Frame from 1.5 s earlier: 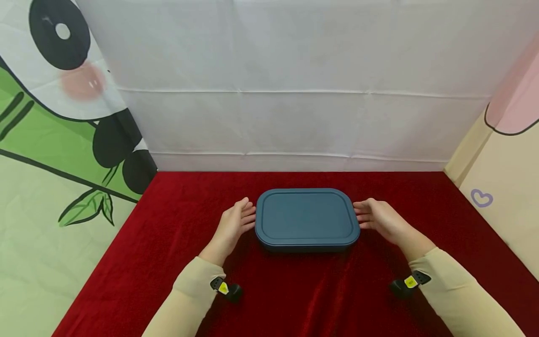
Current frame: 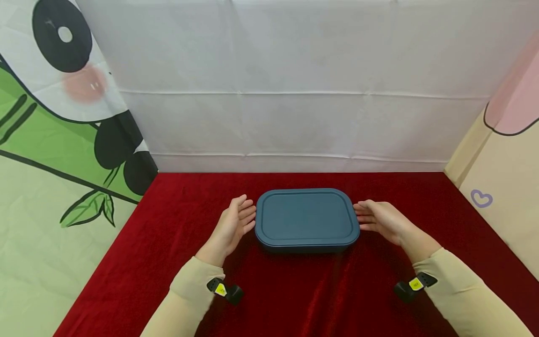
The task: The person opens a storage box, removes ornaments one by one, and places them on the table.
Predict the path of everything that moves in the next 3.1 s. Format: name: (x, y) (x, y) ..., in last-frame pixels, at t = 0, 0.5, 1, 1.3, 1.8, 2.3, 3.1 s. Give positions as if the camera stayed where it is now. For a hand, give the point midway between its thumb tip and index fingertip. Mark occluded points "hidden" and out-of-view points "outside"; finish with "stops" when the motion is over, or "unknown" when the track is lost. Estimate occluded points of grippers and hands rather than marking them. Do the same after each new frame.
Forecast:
blue plastic box lid: (307, 216) (307, 216) (307, 213) (309, 212) (313, 212) (321, 213) (339, 215)
left hand: (242, 197) (241, 196) (238, 196) (238, 196) (243, 197) (251, 198) (271, 199)
right hand: (348, 204) (347, 203) (348, 201) (349, 201) (353, 206) (363, 203) (380, 204)

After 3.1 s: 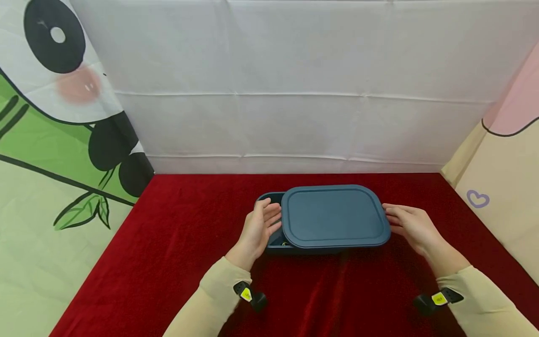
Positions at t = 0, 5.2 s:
blue plastic box lid: (335, 216) (415, 236)
left hand: (267, 201) (380, 230)
right hand: (376, 205) (450, 224)

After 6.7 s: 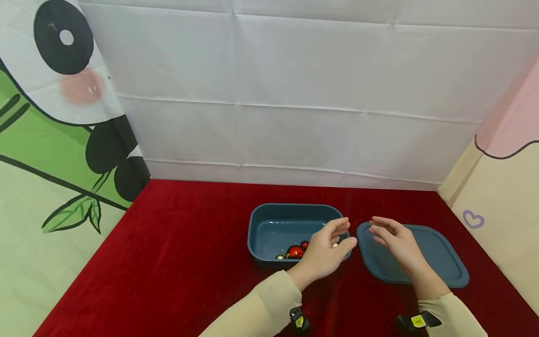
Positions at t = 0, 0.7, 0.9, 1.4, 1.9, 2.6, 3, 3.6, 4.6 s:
large shiny red ball ornament: (296, 253) (296, 253) (296, 253) (296, 253) (296, 253) (295, 246) (295, 239) (295, 234) (276, 219)
left hand: (344, 228) (299, 218) (291, 218) (290, 228) (293, 239) (292, 242) (292, 234) (290, 229) (269, 216)
right hand: (364, 220) (340, 225) stops

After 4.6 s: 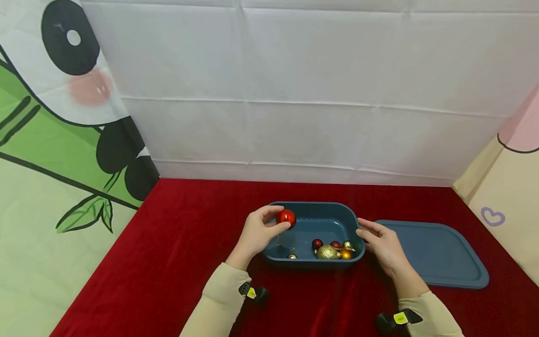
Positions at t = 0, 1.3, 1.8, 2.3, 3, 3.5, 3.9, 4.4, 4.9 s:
large shiny red ball ornament: (286, 219) (249, 212) (237, 208) (227, 210) (214, 215) (211, 219) (208, 220) stops
left hand: (279, 215) (241, 209) (229, 207) (220, 208) (206, 213) (202, 216) stops

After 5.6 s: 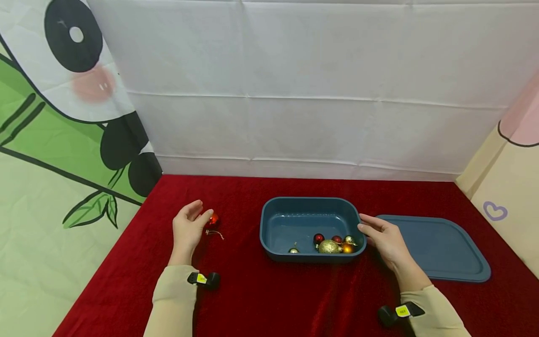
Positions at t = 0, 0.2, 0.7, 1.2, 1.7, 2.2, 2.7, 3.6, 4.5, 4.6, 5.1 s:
small shiny gold ball ornament: (293, 251) (293, 251) (293, 251) (293, 251) (293, 251) (293, 251) (293, 251) (293, 251) (299, 252) (299, 252) (304, 250)
left hand: (200, 205) (201, 202) (207, 197) (221, 197) (247, 201) (273, 214) (292, 222) (304, 239) (304, 242) stops

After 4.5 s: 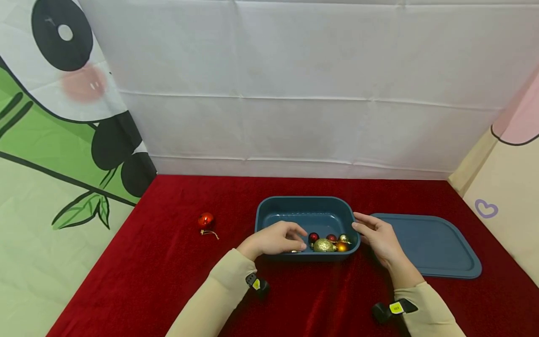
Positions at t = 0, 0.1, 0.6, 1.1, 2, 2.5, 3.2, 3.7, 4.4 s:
small shiny gold ball ornament: (294, 251) (294, 251) (299, 249) (305, 247) (302, 237) (297, 229) (285, 221) (274, 218) (255, 208)
left hand: (299, 241) (299, 242) (299, 243) (299, 243) (296, 230) (290, 222) (277, 217) (266, 213) (247, 204)

